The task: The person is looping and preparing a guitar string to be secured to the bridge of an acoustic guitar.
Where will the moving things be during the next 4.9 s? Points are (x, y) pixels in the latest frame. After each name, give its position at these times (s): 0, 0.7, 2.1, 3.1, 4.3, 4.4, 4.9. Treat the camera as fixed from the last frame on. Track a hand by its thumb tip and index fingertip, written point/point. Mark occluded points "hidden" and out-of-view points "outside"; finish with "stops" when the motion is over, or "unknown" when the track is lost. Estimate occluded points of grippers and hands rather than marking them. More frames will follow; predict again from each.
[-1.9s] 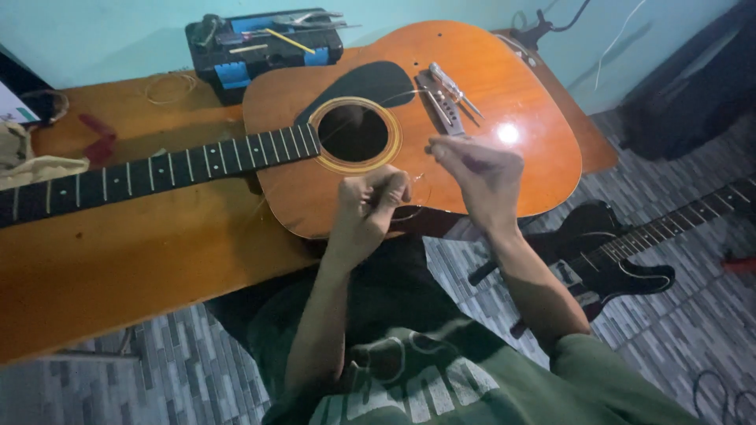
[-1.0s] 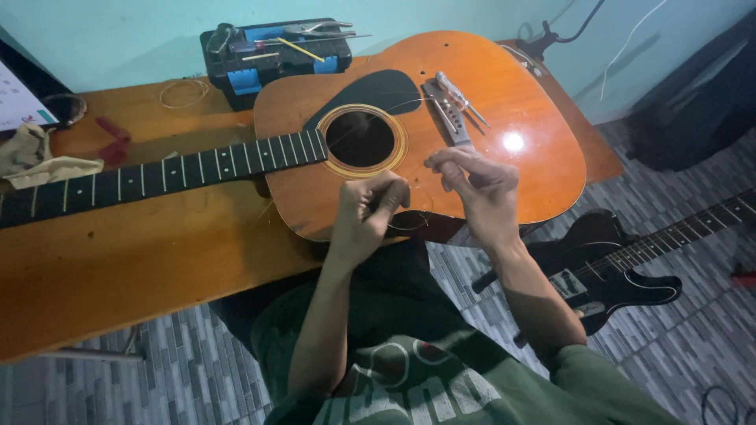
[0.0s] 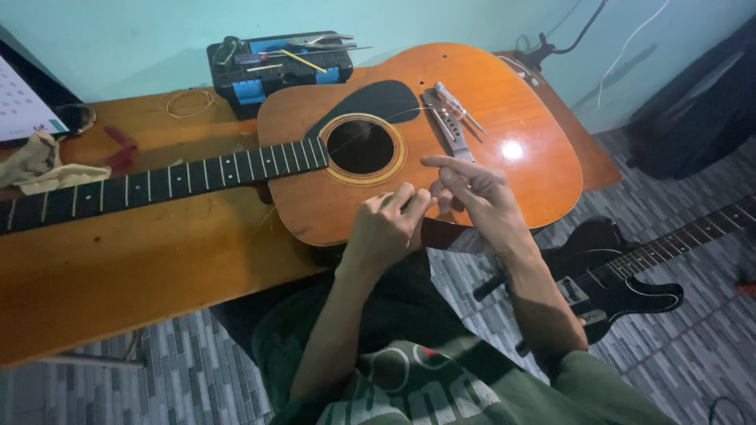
thin metal guitar string: (428, 207) (431, 206) (424, 198) (427, 209) (435, 215) (435, 217) (439, 234)
left hand: (429, 206)/(423, 208) (425, 196)/(426, 196) (409, 190)/(414, 191) (418, 190)/(434, 202) (425, 199)/(437, 209) (425, 198)/(437, 211) (423, 208)/(418, 236)
right hand: (441, 171)/(427, 158) (443, 202)/(452, 126) (447, 235)/(424, 188) (452, 196)/(449, 189) (437, 203)/(429, 196) (449, 197)/(438, 193) (445, 214)/(436, 216)

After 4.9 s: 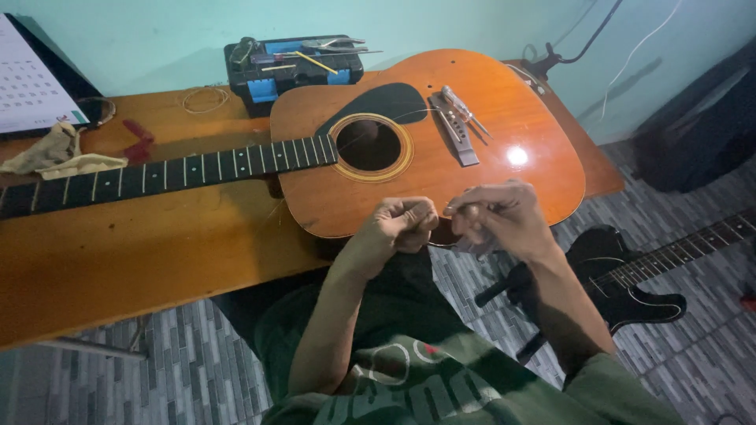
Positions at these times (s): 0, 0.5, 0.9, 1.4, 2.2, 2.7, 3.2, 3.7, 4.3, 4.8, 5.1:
thin metal guitar string: (442, 229) (452, 233) (439, 215) (404, 198) (436, 222) (441, 219) (443, 218) (434, 209) (437, 215) (441, 215) (424, 212)
left hand: (427, 203)/(421, 230) (438, 212)/(424, 241) (419, 191)/(411, 219) (371, 172)/(386, 198) (422, 201)/(444, 223) (429, 213)/(443, 223) (436, 210)/(443, 207) (411, 205)/(424, 192) (421, 203)/(434, 188) (404, 195)/(421, 206) (406, 183)/(413, 208)
right hand: (448, 209)/(439, 212) (543, 192)/(454, 260) (471, 261)/(442, 225) (494, 187)/(462, 196) (454, 212)/(444, 191) (453, 230)/(427, 203) (450, 209)/(434, 175) (487, 197)/(468, 190) (452, 198)/(439, 197) (455, 194)/(447, 197) (440, 199)/(431, 196)

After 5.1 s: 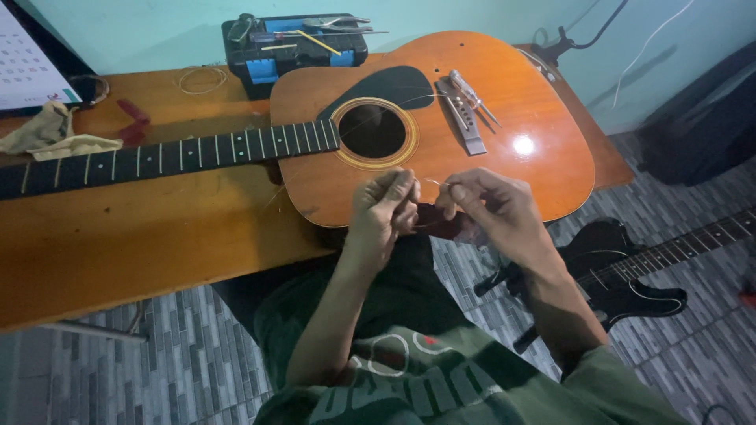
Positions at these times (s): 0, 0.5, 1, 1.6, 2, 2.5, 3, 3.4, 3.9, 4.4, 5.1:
thin metal guitar string: (430, 203) (429, 213) (431, 223) (424, 201) (420, 198) (426, 196) (402, 191) (429, 196) (408, 193) (418, 200) (419, 195)
left hand: (412, 173)/(418, 199) (410, 179)/(413, 210) (418, 189)/(414, 217) (401, 171)/(415, 199) (401, 176)/(413, 198) (402, 185)/(419, 204) (353, 156)/(368, 189) (425, 182)/(425, 203) (379, 158)/(397, 184) (391, 170)/(398, 194) (381, 168)/(392, 195)
right hand: (447, 190)/(437, 187) (477, 177)/(468, 182) (488, 170)/(480, 170) (447, 194)/(437, 183) (440, 191)/(423, 173) (394, 228)/(385, 223) (437, 256)/(420, 260) (431, 198)/(439, 212) (463, 185)/(448, 182) (470, 172)/(468, 176) (430, 210)/(426, 212)

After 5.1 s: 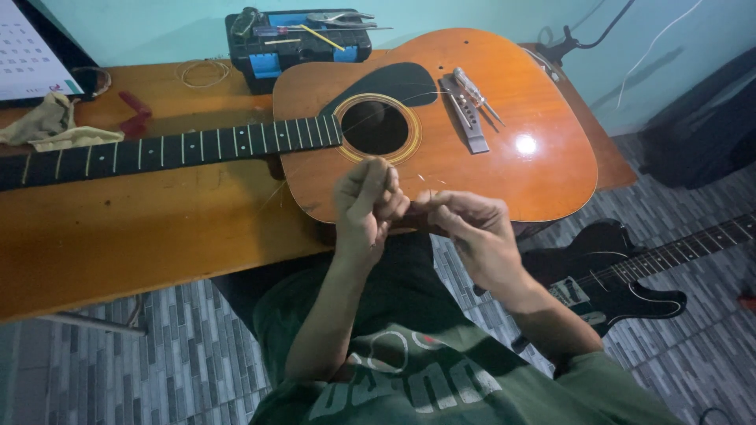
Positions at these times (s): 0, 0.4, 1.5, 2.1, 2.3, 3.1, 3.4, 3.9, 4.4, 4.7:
thin metal guitar string: (422, 192) (412, 187) (431, 196) (429, 192) (432, 193) (417, 173) (431, 191) (416, 177) (427, 182) (424, 184)
left hand: (384, 165)/(395, 192) (384, 162)/(401, 193) (412, 173)/(423, 182) (416, 178)/(420, 175) (414, 171)/(421, 171) (399, 168)/(402, 159) (422, 175)/(427, 170) (395, 163)/(406, 165) (407, 164)/(420, 170) (415, 173)/(413, 157)
right hand: (433, 208)/(429, 209) (424, 221)/(442, 162) (433, 173)/(428, 179) (463, 176)/(449, 163) (477, 173)/(465, 171) (443, 192)/(441, 145) (440, 168)/(441, 158) (512, 137)/(463, 135) (446, 151)/(446, 129) (433, 176)/(420, 163)

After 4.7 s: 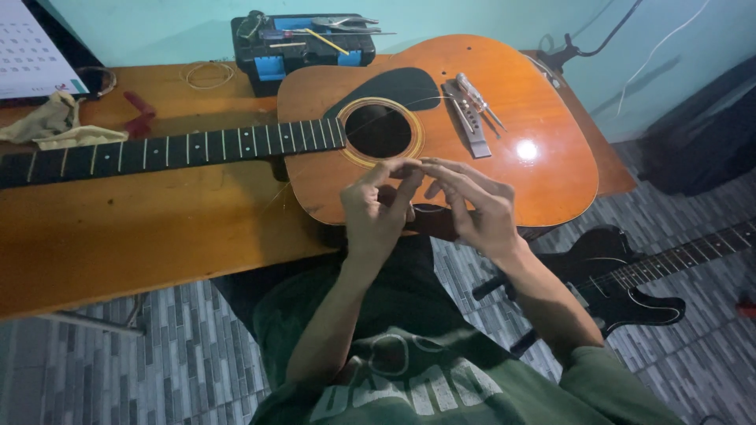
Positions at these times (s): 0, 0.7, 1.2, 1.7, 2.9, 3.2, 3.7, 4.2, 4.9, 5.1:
thin metal guitar string: (428, 189) (420, 186) (428, 184) (436, 195) (443, 202) (441, 206) (435, 199) (419, 195) (419, 195) (427, 199)
left hand: (419, 177)/(417, 161) (411, 177)/(409, 176) (413, 174)/(422, 164) (414, 182)/(426, 168) (440, 193)/(438, 213) (430, 181)/(427, 215) (432, 181)/(426, 185) (410, 177)/(415, 182) (407, 173)/(408, 172) (419, 179)/(421, 177)
right hand: (437, 181)/(424, 168) (446, 174)/(463, 122) (438, 175)/(426, 174) (451, 161)/(447, 206) (449, 175)/(449, 183) (457, 171)/(446, 192) (434, 200)/(459, 130) (442, 179)/(493, 145) (425, 188)/(410, 180) (441, 167)/(450, 212)

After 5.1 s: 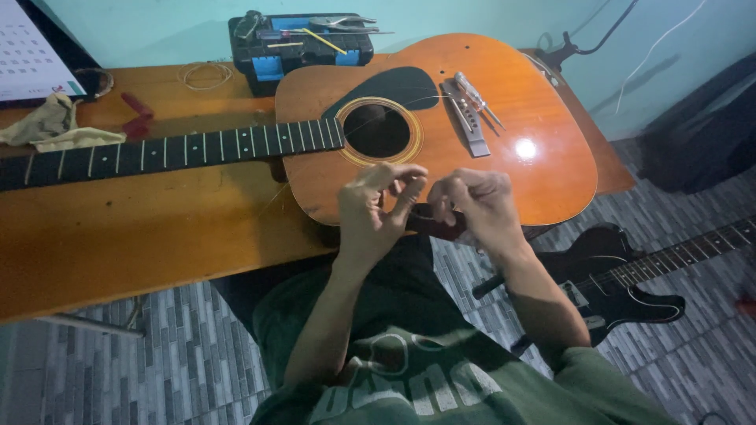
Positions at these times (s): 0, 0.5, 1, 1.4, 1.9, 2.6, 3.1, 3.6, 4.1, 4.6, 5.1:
thin metal guitar string: (428, 198) (422, 189) (423, 205) (420, 200) (410, 189) (444, 182) (447, 177) (451, 184) (444, 179) (446, 188) (449, 206)
left hand: (420, 178)/(422, 177) (413, 174)/(414, 171) (416, 175)/(418, 176) (414, 170)/(412, 169) (411, 173)/(409, 165) (438, 191)/(437, 188) (439, 196)/(442, 198) (426, 193)/(434, 188) (430, 190)/(436, 185) (438, 187)/(436, 190) (437, 207)/(440, 199)
right hand: (442, 166)/(451, 212) (431, 192)/(434, 169) (443, 176)/(438, 167) (443, 184)/(425, 183) (426, 191)/(453, 178) (455, 183)/(451, 171) (486, 182)/(455, 169) (471, 186)/(447, 185) (460, 165)/(455, 170) (474, 169)/(461, 172) (448, 206)/(444, 221)

